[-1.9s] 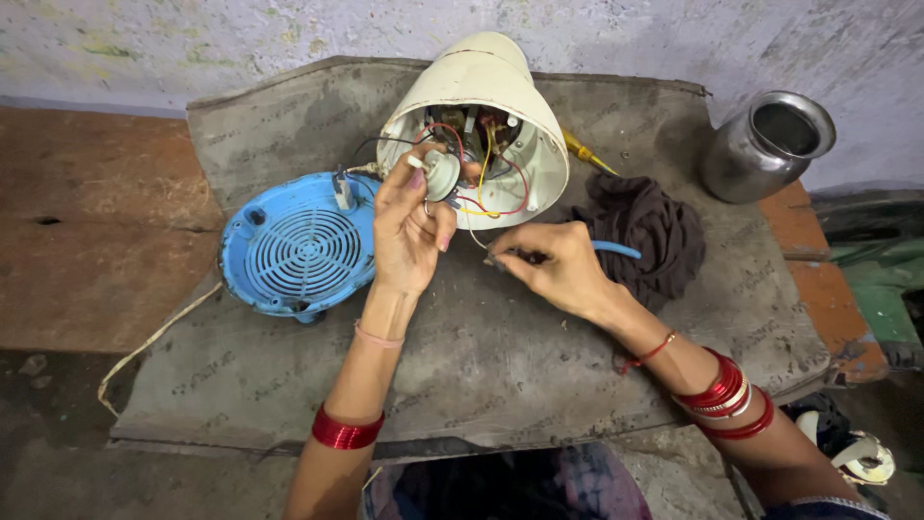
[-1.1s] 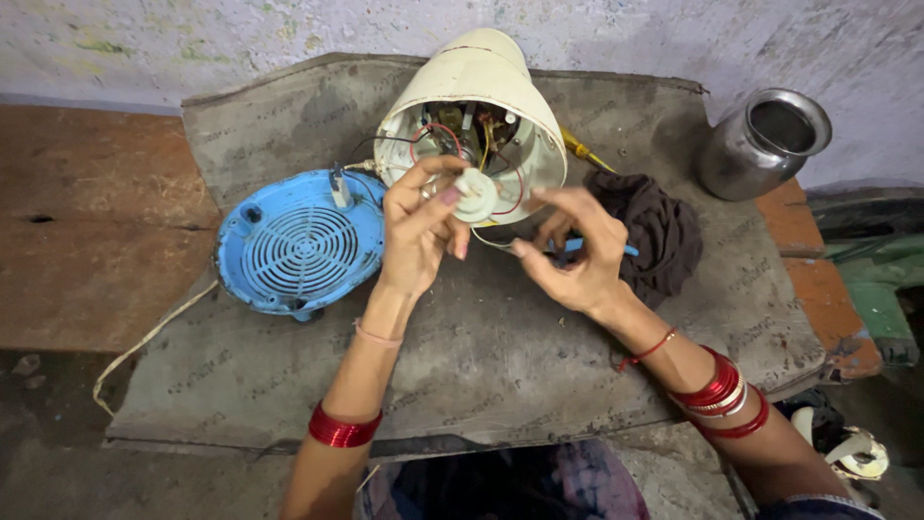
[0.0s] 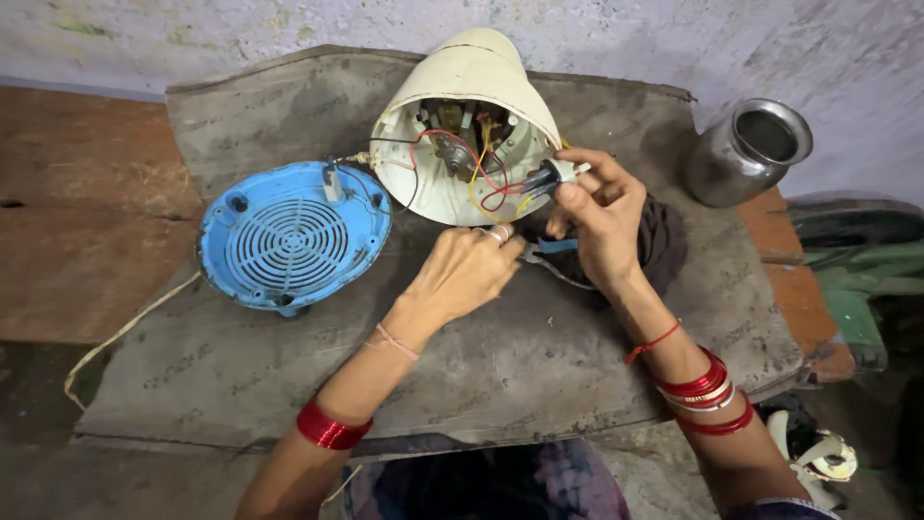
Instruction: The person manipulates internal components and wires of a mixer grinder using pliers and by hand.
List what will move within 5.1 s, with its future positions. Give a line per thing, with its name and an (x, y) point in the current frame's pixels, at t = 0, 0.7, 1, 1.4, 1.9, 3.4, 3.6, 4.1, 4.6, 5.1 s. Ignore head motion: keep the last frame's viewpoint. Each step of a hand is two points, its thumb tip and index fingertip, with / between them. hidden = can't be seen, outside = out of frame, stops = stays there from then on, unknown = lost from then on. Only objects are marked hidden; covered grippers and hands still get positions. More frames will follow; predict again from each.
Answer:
white and black rotary switch with attached wires: (559, 173) (559, 178) (554, 178) (549, 184) (523, 191) (513, 199) (511, 202) (510, 204) (513, 193) (533, 186)
left hand: (515, 263)/(510, 251) (506, 238)/(506, 228) (498, 251)/(498, 243) (514, 230)/(500, 221) (469, 220)/(490, 198) (494, 211)/(491, 197) (496, 214)/(491, 200) (498, 214)/(496, 197) (497, 210)/(493, 191) (477, 201)/(471, 189)
right hand: (563, 187)/(560, 157) (584, 169)/(557, 161) (571, 176)/(560, 169) (571, 174)/(560, 183) (542, 198)/(532, 181) (533, 200)/(524, 194) (530, 202)/(523, 198) (529, 204)/(520, 204) (533, 194)/(522, 181) (552, 181)/(540, 173)

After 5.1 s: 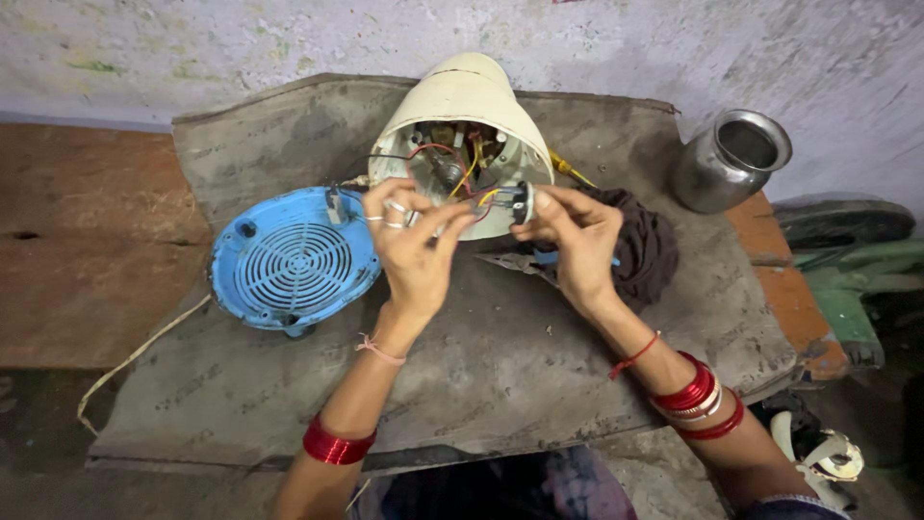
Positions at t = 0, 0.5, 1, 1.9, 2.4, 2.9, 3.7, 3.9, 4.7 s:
white and black rotary switch with attached wires: (524, 202) (517, 204) (512, 210) (510, 222) (511, 220) (520, 207) (523, 197) (522, 200) (513, 208)
left hand: (471, 218)/(464, 207) (490, 235)/(489, 223) (487, 228)/(483, 219) (489, 239)/(492, 227) (494, 240)/(494, 225) (484, 232)/(483, 220) (483, 226)/(477, 218) (483, 227)/(482, 222) (486, 235)/(489, 231)
right hand: (542, 197)/(530, 189) (541, 194)/(522, 204) (534, 196)/(522, 222) (527, 204)/(521, 231) (528, 204)/(522, 231) (540, 193)/(529, 208) (547, 190)/(535, 203) (541, 194)/(528, 195) (531, 210)/(522, 192)

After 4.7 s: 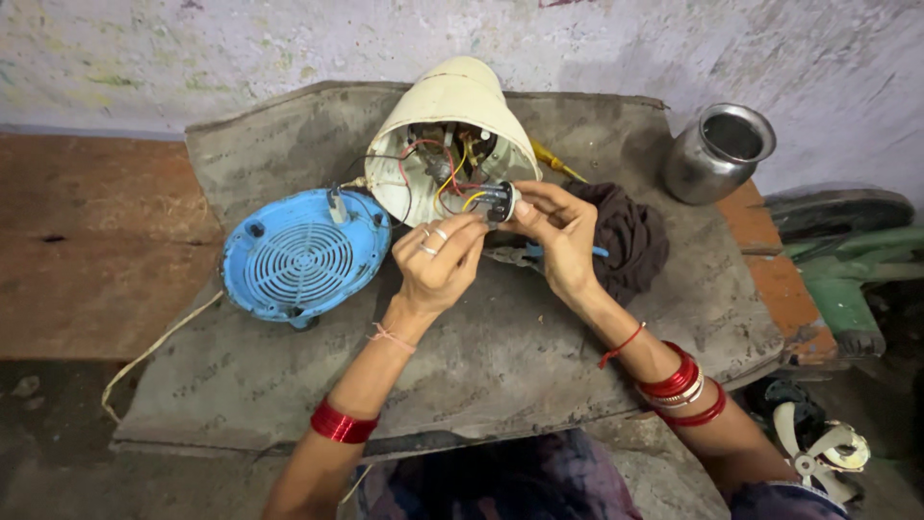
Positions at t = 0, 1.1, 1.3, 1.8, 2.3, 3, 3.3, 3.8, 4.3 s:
white and black rotary switch with attached wires: (504, 202) (526, 198) (523, 196) (514, 206) (510, 209) (510, 212) (508, 213) (506, 218) (515, 205)
left hand: (477, 229)/(479, 225) (481, 232)/(486, 229) (483, 231)/(484, 226) (485, 230)/(485, 219) (483, 230)/(482, 220) (478, 229)/(484, 218) (476, 234)/(487, 218) (478, 235)/(486, 223) (491, 250)/(486, 237)
right hand: (520, 204)/(513, 187) (536, 206)/(539, 178) (535, 204)/(537, 181) (528, 208)/(524, 190) (523, 212)/(517, 192) (519, 214)/(516, 196) (517, 215)/(511, 195) (515, 216)/(509, 200) (525, 206)/(522, 185)

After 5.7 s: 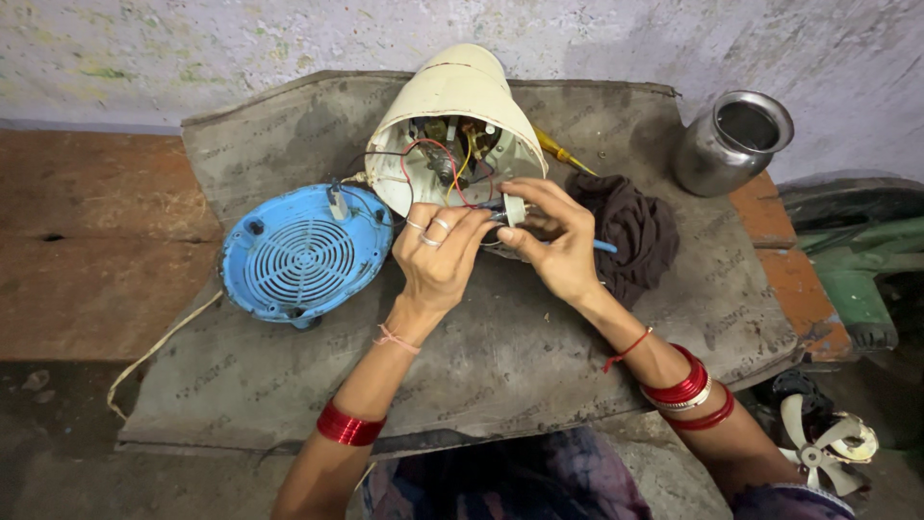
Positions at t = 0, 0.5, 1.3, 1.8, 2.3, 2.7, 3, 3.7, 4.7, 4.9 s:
white and black rotary switch with attached wires: (511, 211) (514, 209) (518, 205) (518, 212) (518, 211) (510, 192) (504, 186) (510, 197) (515, 210) (515, 203)
left hand: (488, 221)/(484, 210) (488, 220)/(484, 208) (488, 222)/(474, 197) (487, 227)/(467, 233) (498, 217)/(494, 201) (485, 189)/(480, 180) (480, 190)/(480, 173) (480, 202)/(478, 186) (482, 234)/(459, 230) (498, 240)/(472, 245)
right hand: (498, 233)/(503, 189) (503, 232)/(511, 187) (507, 228)/(516, 180) (504, 236)/(517, 189) (499, 238)/(509, 196) (499, 212)/(506, 162) (489, 207)/(497, 158) (495, 220)/(501, 174) (486, 233)/(515, 189) (483, 222)/(527, 180)

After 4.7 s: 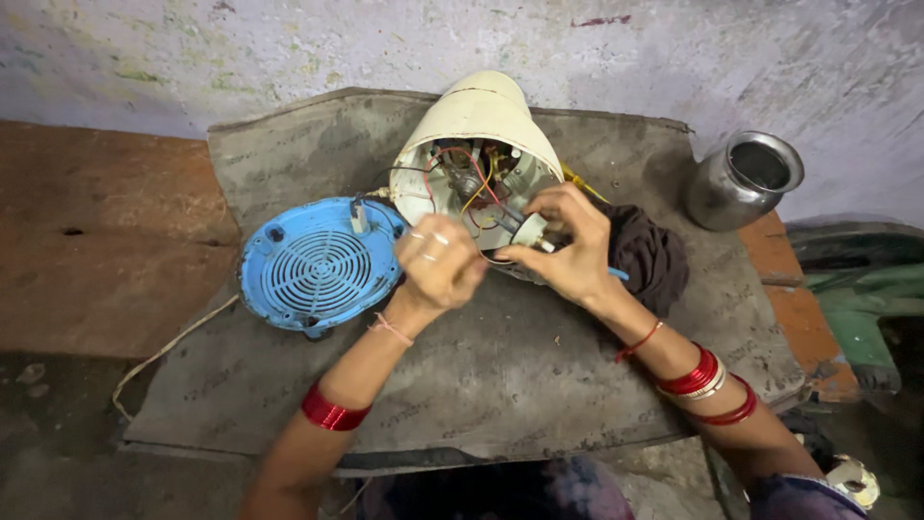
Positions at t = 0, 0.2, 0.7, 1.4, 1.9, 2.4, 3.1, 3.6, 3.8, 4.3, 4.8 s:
white and black rotary switch with attached wires: (528, 231) (528, 225) (498, 245) (481, 251) (474, 248) (471, 243) (483, 246) (488, 255) stops
left hand: (498, 253)/(475, 248) (512, 259)/(485, 262) (493, 238)/(506, 239) (507, 251)/(496, 216) (502, 256)/(490, 260) (497, 253)/(485, 255) (493, 246)/(495, 225) (502, 260)/(505, 250) (496, 266)/(505, 250) (480, 259)/(503, 250) (487, 257)/(496, 255)
right hand: (499, 252)/(530, 211) (497, 241)/(541, 203) (504, 255)/(507, 228) (492, 238)/(493, 233) (486, 243)/(485, 241) (486, 228)/(482, 237) (503, 215)/(484, 221) (507, 210)/(497, 221) (511, 208)/(496, 223) (507, 213)/(487, 219) (505, 217)/(492, 218)

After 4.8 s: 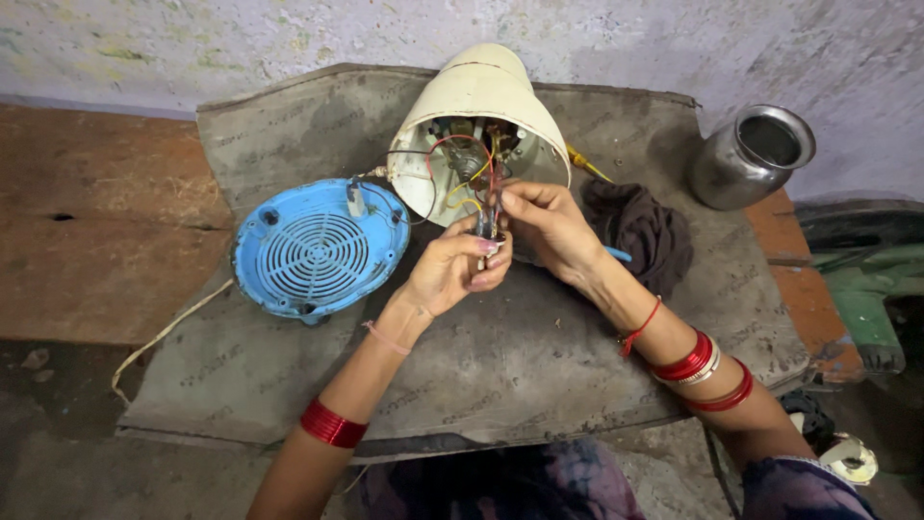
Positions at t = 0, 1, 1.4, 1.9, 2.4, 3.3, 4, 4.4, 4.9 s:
left hand: (489, 240)/(499, 238) (478, 220)/(505, 224) (467, 210)/(501, 227) (461, 205)/(495, 234) (461, 207)/(502, 225) (459, 202)/(496, 211) (471, 211)/(501, 225) (466, 215)/(495, 229) (463, 219)/(495, 231)
right hand: (508, 198)/(494, 199) (516, 190)/(488, 194) (514, 191)/(493, 198) (504, 210)/(495, 203) (504, 217)/(503, 214) (497, 211)/(487, 204) (496, 207)/(487, 214) (499, 207)/(491, 219) (510, 185)/(498, 199)

